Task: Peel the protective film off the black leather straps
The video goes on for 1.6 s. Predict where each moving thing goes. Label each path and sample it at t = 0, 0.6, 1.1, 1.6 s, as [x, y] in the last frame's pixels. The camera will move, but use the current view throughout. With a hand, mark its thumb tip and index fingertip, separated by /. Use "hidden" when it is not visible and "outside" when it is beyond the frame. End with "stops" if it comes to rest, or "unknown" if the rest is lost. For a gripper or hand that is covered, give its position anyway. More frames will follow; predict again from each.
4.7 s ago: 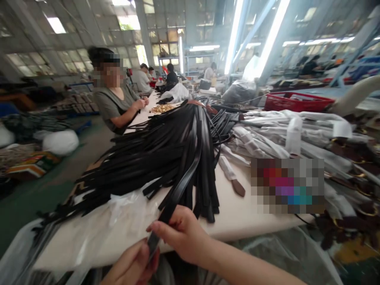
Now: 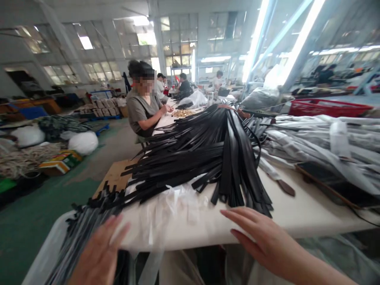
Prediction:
right hand: [235, 229]/[219, 215] [162, 210]/[151, 202] [172, 197]/[163, 191] [221, 232]/[205, 227]

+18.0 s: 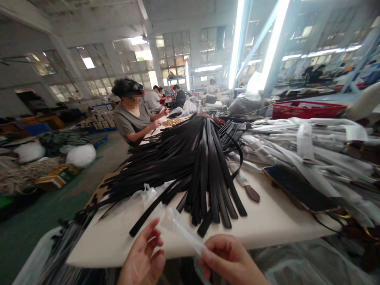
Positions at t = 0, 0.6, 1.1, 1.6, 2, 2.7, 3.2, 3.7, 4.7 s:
clear plastic film sleeve: [189, 236] [187, 254] [185, 230] [184, 208] [192, 204] [191, 215] [180, 221] [177, 227] [181, 252]
black leather strap: hidden hidden hidden hidden hidden hidden [207, 171] [207, 161] [195, 198]
left hand: [163, 250]/[156, 222] [171, 231]/[165, 227] unknown
right hand: [201, 253]/[200, 267] outside [220, 238]/[215, 234] [190, 204]/[191, 201] [195, 203]/[198, 208] [196, 202]/[199, 211] [197, 181]/[202, 189] [190, 184]/[191, 189] [195, 178]/[192, 188]

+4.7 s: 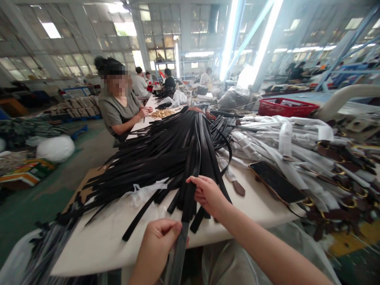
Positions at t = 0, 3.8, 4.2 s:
clear plastic film sleeve: [177, 257] outside hidden
black leather strap: [189, 202] outside hidden
left hand: [185, 220]/[186, 238] outside [77, 268]/[76, 247]

